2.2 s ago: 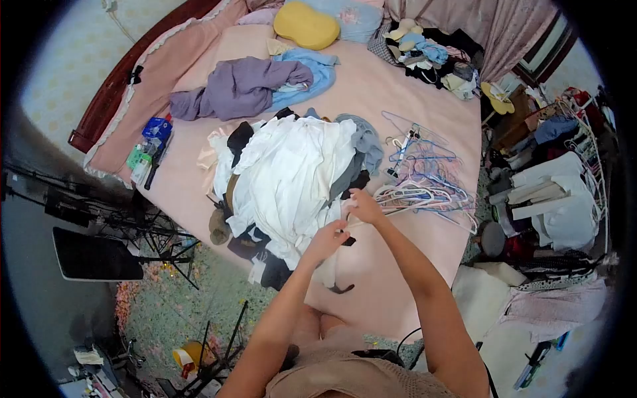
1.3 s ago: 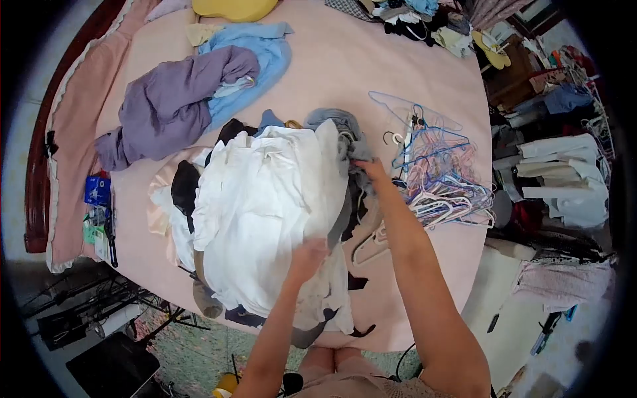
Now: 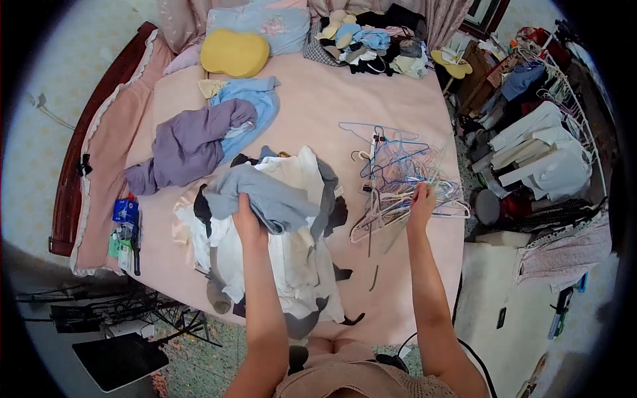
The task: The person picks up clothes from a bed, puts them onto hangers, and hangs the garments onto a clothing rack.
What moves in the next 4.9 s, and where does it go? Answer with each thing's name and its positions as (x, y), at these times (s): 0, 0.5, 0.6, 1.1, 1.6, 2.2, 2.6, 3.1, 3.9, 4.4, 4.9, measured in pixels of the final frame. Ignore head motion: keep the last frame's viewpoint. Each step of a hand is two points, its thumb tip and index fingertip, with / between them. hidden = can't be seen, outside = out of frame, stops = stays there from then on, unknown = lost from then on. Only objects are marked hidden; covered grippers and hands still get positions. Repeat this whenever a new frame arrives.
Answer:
gray-blue knit top: (261, 197) (308, 239) (319, 245) (328, 284) (370, 312) (342, 381) (358, 346) (358, 317) (361, 339) (358, 338) (357, 346)
left hand: (243, 189)/(242, 181) (284, 218)/(284, 207) (291, 219)/(293, 209) (240, 224)/(255, 212) (219, 211)/(246, 211) (374, 357)/(408, 328) (354, 296)/(344, 288) (288, 239)/(278, 229) (312, 247)/(327, 253) (373, 323)/(387, 284) (308, 287)/(343, 289)
right hand: (423, 183)/(417, 187) (375, 210)/(374, 205) (351, 238)/(346, 214) (429, 242)/(410, 242) (502, 293)/(487, 276) (357, 372)/(385, 339) (451, 316)/(454, 301) (475, 307)/(486, 297) (464, 318)/(433, 287) (411, 331)/(402, 306) (407, 320)/(428, 274)

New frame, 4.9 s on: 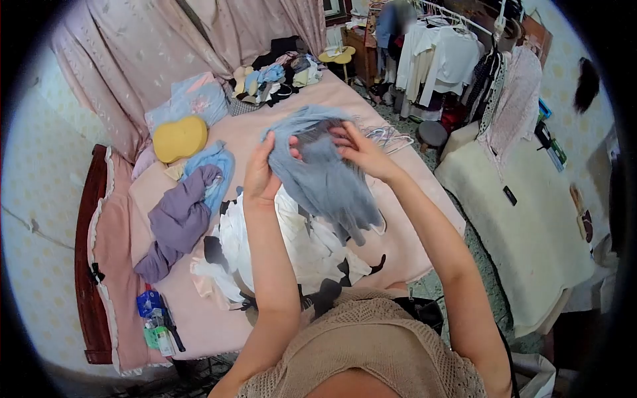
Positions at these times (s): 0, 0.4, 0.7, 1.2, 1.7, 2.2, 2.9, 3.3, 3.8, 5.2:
gray-blue knit top: (326, 174) (315, 181) (330, 202) (341, 237) (342, 232) (344, 227) (346, 204) (347, 209) (348, 214) (348, 194)
white plastic hanger: (365, 210) (365, 210) (365, 210) (365, 210) (356, 200) (355, 175) (337, 165) (343, 163) (344, 168) (352, 141)
left hand: (268, 136)/(286, 134) (259, 135)/(274, 126) (331, 190)/(333, 191) (353, 229)/(350, 233) (341, 223)/(340, 227) (347, 213)/(345, 218) (337, 185)/(343, 190) (346, 193)/(344, 183) (335, 176)/(338, 173) (303, 171)/(302, 171)
right hand: (341, 144)/(336, 123) (342, 172)/(341, 168) (339, 207)/(330, 204) (359, 234)/(356, 234) (373, 224)/(382, 215) (368, 214)/(369, 217) (365, 193)/(354, 196) (351, 204)/(346, 200) (363, 197)/(351, 200) (417, 146)/(406, 146)

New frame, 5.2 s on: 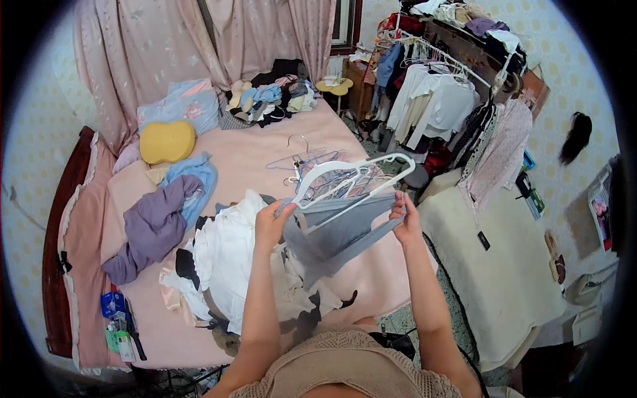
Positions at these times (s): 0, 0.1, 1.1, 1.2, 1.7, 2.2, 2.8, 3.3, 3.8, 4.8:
gray-blue knit top: (333, 234) (337, 231) (325, 220) (325, 219) (319, 233) (329, 221) (340, 223) (351, 249) (405, 263) (390, 265)
white plastic hanger: (348, 186) (352, 194) (336, 197) (336, 193) (335, 210) (340, 195) (343, 201) (364, 237) (411, 241) (390, 231)
left hand: (293, 206)/(292, 205) (290, 210)/(288, 211) (286, 202)/(282, 209) (287, 203)/(284, 210) (262, 194)/(267, 199) (277, 199)/(275, 190) (304, 201)/(299, 188) (321, 234)/(313, 228) (382, 236)/(378, 235) (280, 255)/(271, 252)
right hand: (405, 195)/(395, 193) (419, 188)/(413, 191) (377, 204)/(390, 184) (375, 206)/(389, 184) (374, 216)/(381, 210) (379, 207)/(383, 207) (388, 199)/(391, 211) (394, 237)/(397, 236) (442, 234)/(443, 235) (383, 245)/(384, 242)

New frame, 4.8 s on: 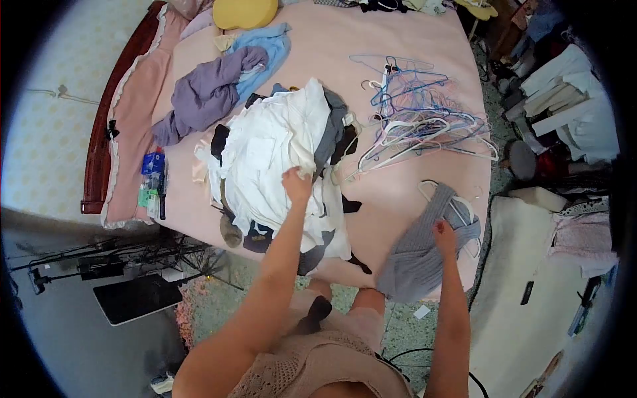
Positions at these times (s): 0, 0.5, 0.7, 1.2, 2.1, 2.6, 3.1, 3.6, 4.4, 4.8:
white collared shirt: (274, 169) (278, 169) (251, 166) (255, 177) (262, 249) (279, 288) (304, 281) (303, 290) (302, 263) (324, 271)
left hand: (307, 175)/(299, 167) (269, 162)/(266, 154) (270, 178)/(278, 168) (261, 179)/(274, 179) (245, 214)/(268, 208) (304, 279)/(323, 213) (320, 225)/(321, 208) (331, 234)/(342, 218) (280, 182)/(294, 166) (292, 197)/(311, 185)
right hand: (434, 227)/(437, 224) (352, 232)/(356, 229) (319, 204)/(322, 205) (285, 198)/(287, 188) (300, 234)/(305, 200) (333, 246)/(346, 255) (341, 260)/(352, 263) (353, 249)/(340, 250) (410, 253)/(420, 246) (402, 297)/(405, 281)

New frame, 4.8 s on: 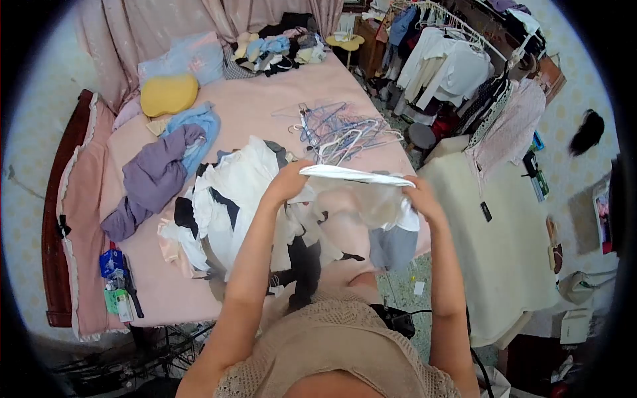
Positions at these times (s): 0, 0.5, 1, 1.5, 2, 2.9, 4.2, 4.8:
white collared shirt: (353, 204) (360, 214) (351, 222) (350, 224) (351, 220) (351, 218) (351, 217) (346, 215)
left hand: (306, 175)/(314, 164) (338, 169)/(336, 169) (348, 221)/(347, 218) (342, 238)/(340, 234) (348, 211)/(345, 207) (350, 212)/(348, 213) (349, 207)/(350, 208) (325, 191)/(320, 184)
right hand: (405, 188)/(399, 183) (399, 179)/(397, 179) (363, 222)/(363, 216) (365, 232)/(368, 231) (360, 213)/(362, 210) (353, 207)/(353, 207) (354, 207)/(355, 209) (348, 202)/(347, 199)

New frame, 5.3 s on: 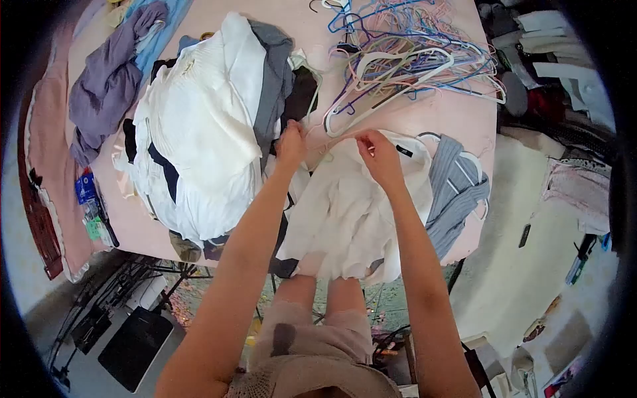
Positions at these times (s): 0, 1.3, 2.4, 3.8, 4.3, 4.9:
pale green hanger: (310, 95) (454, 214) (513, 323) (474, 363) outside outside
white collared shirt: (353, 204) (378, 212) (394, 393) outside outside outside
left hand: (300, 131)/(295, 129) (382, 163)/(368, 138) (447, 368)/(465, 335) unknown
right hand: (361, 144)/(361, 139) (476, 208)/(473, 222) outside unknown

